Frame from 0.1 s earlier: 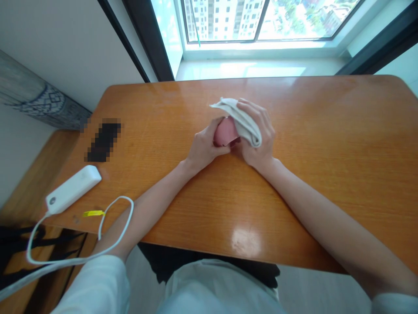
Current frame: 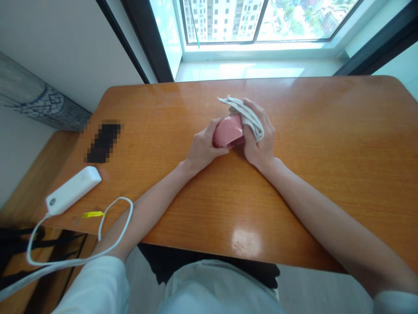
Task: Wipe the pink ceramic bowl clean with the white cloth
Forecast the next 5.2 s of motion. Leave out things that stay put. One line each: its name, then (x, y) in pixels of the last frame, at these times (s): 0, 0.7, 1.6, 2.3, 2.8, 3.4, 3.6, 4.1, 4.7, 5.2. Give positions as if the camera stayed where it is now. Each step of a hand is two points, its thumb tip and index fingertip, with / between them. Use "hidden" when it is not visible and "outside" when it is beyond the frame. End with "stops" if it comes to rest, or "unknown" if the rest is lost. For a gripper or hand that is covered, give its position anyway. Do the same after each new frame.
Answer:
pink faceted bowl: (229, 132) (227, 131) (227, 130) (224, 132) (228, 130) (218, 134) (227, 130) (223, 132) (216, 137) (224, 130)
white cloth: (244, 114) (240, 115) (244, 114) (238, 116) (246, 114) (230, 122) (244, 115) (236, 118) (230, 119) (240, 115)
right hand: (243, 131)/(240, 104) (238, 135)/(234, 107) (241, 131)/(241, 101) (235, 135)/(232, 108) (245, 128)/(243, 101) (232, 143)/(226, 115) (246, 125)/(239, 104) (238, 135)/(230, 110) (226, 145)/(218, 118) (234, 136)/(231, 106)

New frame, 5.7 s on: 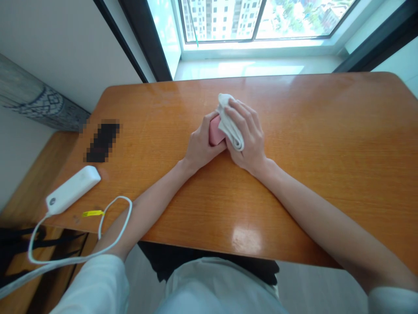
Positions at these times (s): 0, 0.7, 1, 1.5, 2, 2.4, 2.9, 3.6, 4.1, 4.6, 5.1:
pink faceted bowl: (216, 131) (232, 129) (220, 134) (223, 131) (218, 138) (214, 142) (214, 139) (214, 135) (217, 133) (220, 132) (223, 130)
white cloth: (229, 120) (249, 111) (236, 118) (234, 116) (229, 117) (229, 117) (227, 116) (232, 119) (231, 121) (228, 118) (236, 111)
right hand: (225, 139)/(220, 111) (255, 118)/(244, 101) (230, 140)/(223, 113) (236, 130)/(229, 107) (221, 148)/(214, 120) (218, 144)/(215, 116) (215, 151)/(207, 124) (220, 144)/(216, 116) (217, 150)/(210, 123) (221, 144)/(213, 119) (235, 130)/(236, 99)

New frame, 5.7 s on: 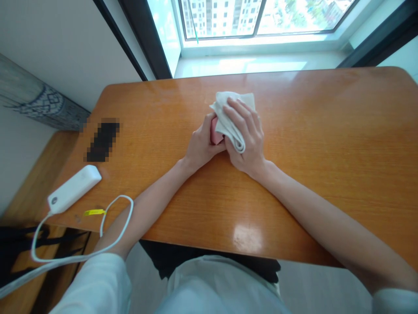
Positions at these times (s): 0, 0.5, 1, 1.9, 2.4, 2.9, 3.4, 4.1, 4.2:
pink faceted bowl: (216, 131) (229, 127) (221, 140) (219, 138) (219, 137) (223, 129) (227, 125) (223, 134) (222, 135)
white cloth: (231, 116) (248, 112) (232, 115) (229, 115) (230, 114) (236, 112) (245, 107) (222, 117) (231, 112)
right hand: (224, 140)/(224, 108) (257, 113)/(237, 102) (227, 141)/(219, 112) (217, 148)/(211, 121) (226, 137)/(218, 113) (237, 125)/(227, 103) (249, 120)/(238, 97) (216, 153)/(205, 128) (233, 130)/(224, 110)

